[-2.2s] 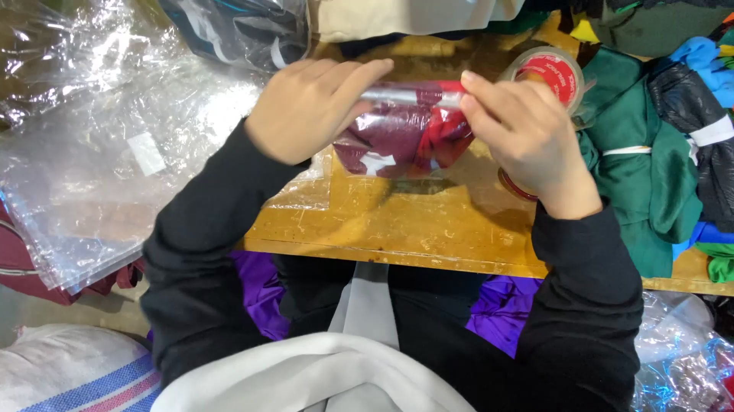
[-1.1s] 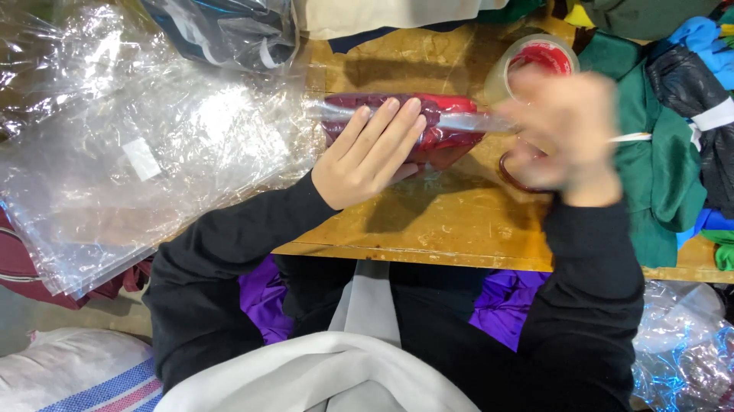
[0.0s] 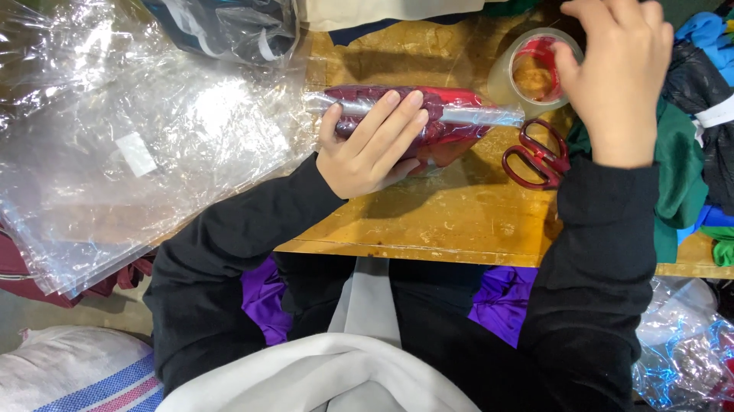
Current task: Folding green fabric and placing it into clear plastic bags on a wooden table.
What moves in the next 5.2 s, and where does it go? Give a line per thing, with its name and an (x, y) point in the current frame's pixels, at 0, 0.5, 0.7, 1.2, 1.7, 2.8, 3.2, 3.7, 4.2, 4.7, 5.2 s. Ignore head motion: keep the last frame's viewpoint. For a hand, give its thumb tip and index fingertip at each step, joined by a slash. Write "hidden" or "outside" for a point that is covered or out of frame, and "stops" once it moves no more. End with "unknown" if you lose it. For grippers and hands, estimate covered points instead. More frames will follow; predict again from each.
short strip of clear tape: hidden hidden (579, 24) (429, 122) (442, 120) (423, 131) (419, 134) (450, 122) (427, 130) stops
right hand: (565, 41)/(570, 9) (556, 48)/(557, 49) (591, 26)/(589, 30) (449, 155)/(429, 134) (455, 164)/(438, 138) (440, 166)/(421, 142) (436, 171)/(417, 146) (465, 163)/(451, 131) (444, 167)/(426, 142) stops

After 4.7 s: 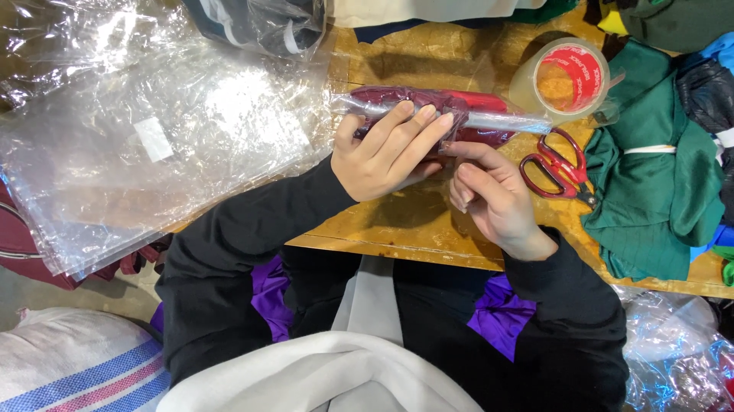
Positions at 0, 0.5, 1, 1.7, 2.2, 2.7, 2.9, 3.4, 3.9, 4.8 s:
short strip of clear tape: (448, 135) (449, 136) (463, 145) (450, 143) (456, 139) (452, 139) (448, 140) hidden hidden hidden
left hand: (441, 163)/(451, 121) (441, 163)/(452, 118) (442, 161)/(451, 120) (441, 168)/(452, 128) (441, 169)/(451, 131) (429, 166)/(440, 162) (430, 173)/(439, 187) (437, 160)/(457, 137) (446, 161)/(454, 120) (429, 154)/(456, 130)
right hand: (464, 169)/(447, 146) (465, 170)/(446, 144) (478, 177)/(461, 156) (463, 173)/(448, 153) (470, 172)/(455, 149) (464, 174)/(451, 153) (460, 175)/(446, 155) (459, 172)/(445, 156) (463, 177)/(444, 153) (446, 171)/(444, 186)

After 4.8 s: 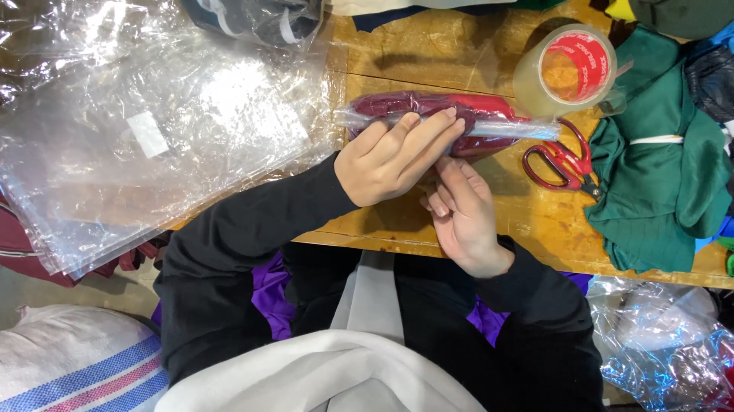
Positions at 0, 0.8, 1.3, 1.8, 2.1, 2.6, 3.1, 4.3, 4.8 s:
maroon and red fabric in clear plastic bag: (434, 124) (434, 122) (437, 107) (460, 81) (464, 78) (452, 74) (449, 76) (461, 80) (463, 78)
left hand: (430, 147)/(458, 122) (432, 169)/(459, 122) (417, 103)/(452, 119) (445, 173)/(448, 133) (439, 168)/(434, 121) (433, 166)/(452, 156) (431, 170)/(445, 161) (442, 166)/(452, 158) (436, 163)/(452, 154)
right hand: (447, 164)/(445, 179) (453, 165)/(455, 191) (505, 170)/(520, 152) (452, 184)/(475, 140) (454, 178)/(495, 124) (443, 177)/(471, 124) (445, 162)/(470, 119) (463, 167)/(457, 164) (453, 167)/(454, 166)

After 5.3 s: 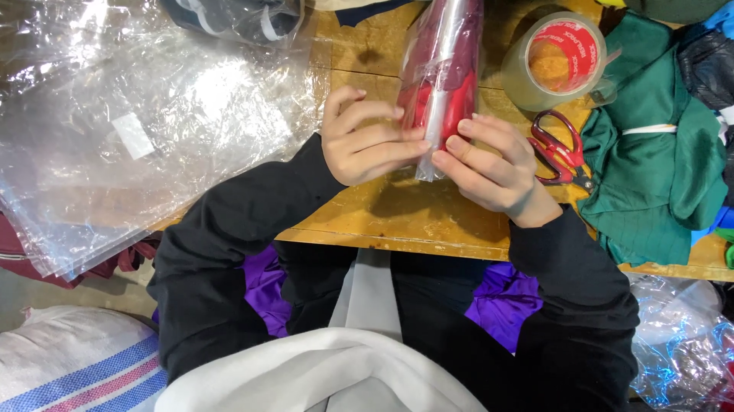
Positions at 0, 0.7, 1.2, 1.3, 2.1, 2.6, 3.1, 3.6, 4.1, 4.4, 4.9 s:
maroon and red fabric in clear plastic bag: (442, 72) (441, 72) (437, 72) (435, 72) (441, 55) (441, 54) (443, 57) (442, 56) (438, 58) stops
left hand: (421, 151)/(428, 144) (430, 147)/(429, 154) (414, 161)/(406, 169) (408, 160)/(402, 167) (434, 142)/(442, 125) (421, 152)/(440, 132) (429, 138)/(429, 105) (426, 133)/(425, 128) (426, 130)/(417, 128) (436, 129)/(420, 137) (427, 130)/(430, 141)
right hand: (451, 165)/(437, 158) (433, 166)/(425, 168) (431, 176)/(432, 176) (444, 166)/(439, 177) (453, 161)/(466, 137) (459, 143)/(457, 137) (427, 156)/(434, 138) (432, 158)/(436, 139) (449, 146)/(448, 140) (450, 138)/(449, 146) (453, 139)/(453, 136)

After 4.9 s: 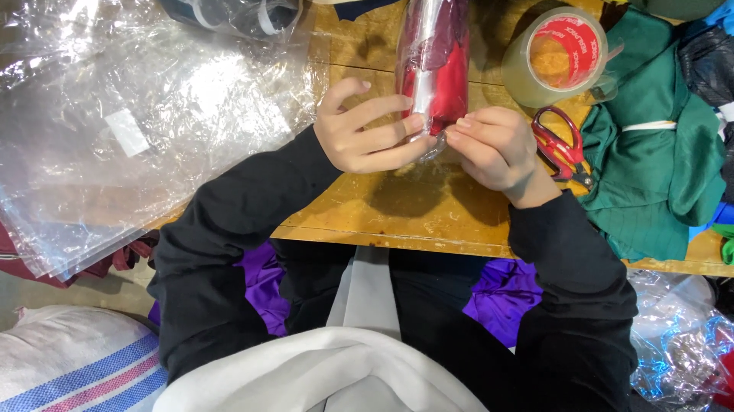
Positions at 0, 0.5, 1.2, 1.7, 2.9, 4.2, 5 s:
left hand: (427, 127)/(430, 138) (430, 148)/(430, 152) (425, 158)/(430, 121) (431, 116)/(432, 127) (423, 149)/(414, 127) (426, 115)/(435, 104) (428, 116)/(434, 105)
right hand: (452, 136)/(452, 132) (447, 125)/(454, 142) (457, 128)/(455, 136) (461, 126)/(454, 135) (424, 134)/(449, 110) (551, 33)/(564, 55) (570, 41)/(546, 58)

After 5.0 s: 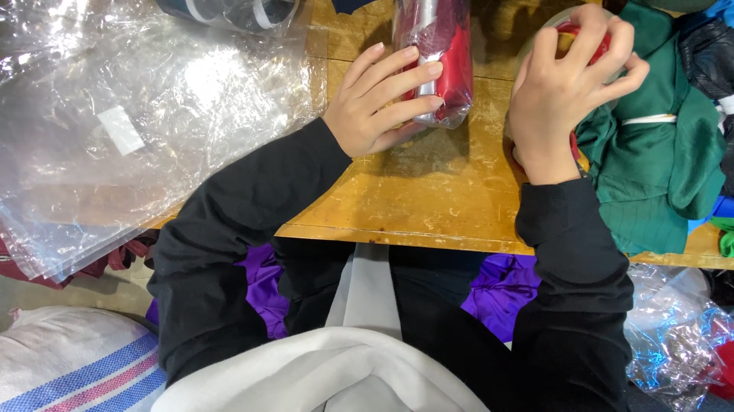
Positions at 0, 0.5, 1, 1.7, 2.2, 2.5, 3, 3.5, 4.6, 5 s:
short strip of clear tape: hidden hidden hidden (430, 138) (433, 146) (431, 142) (429, 131) (434, 126) stops
left hand: (431, 112)/(437, 100) (431, 112)/(437, 99) (429, 114)/(437, 100) (431, 119)/(444, 99) (430, 120)/(445, 99) (429, 119)/(446, 98) (431, 117)/(447, 98) (434, 120)/(447, 99) (437, 128)/(447, 98) (433, 122)/(446, 100)
right hand: (575, 35)/(551, 52) (558, 36)/(554, 32) (557, 82)/(548, 96) (439, 144)/(434, 148) (448, 164)/(440, 164) (442, 160)/(437, 161) (445, 148)/(437, 145) (455, 143)/(438, 137) (451, 130)/(453, 146) (453, 136)/(452, 145)

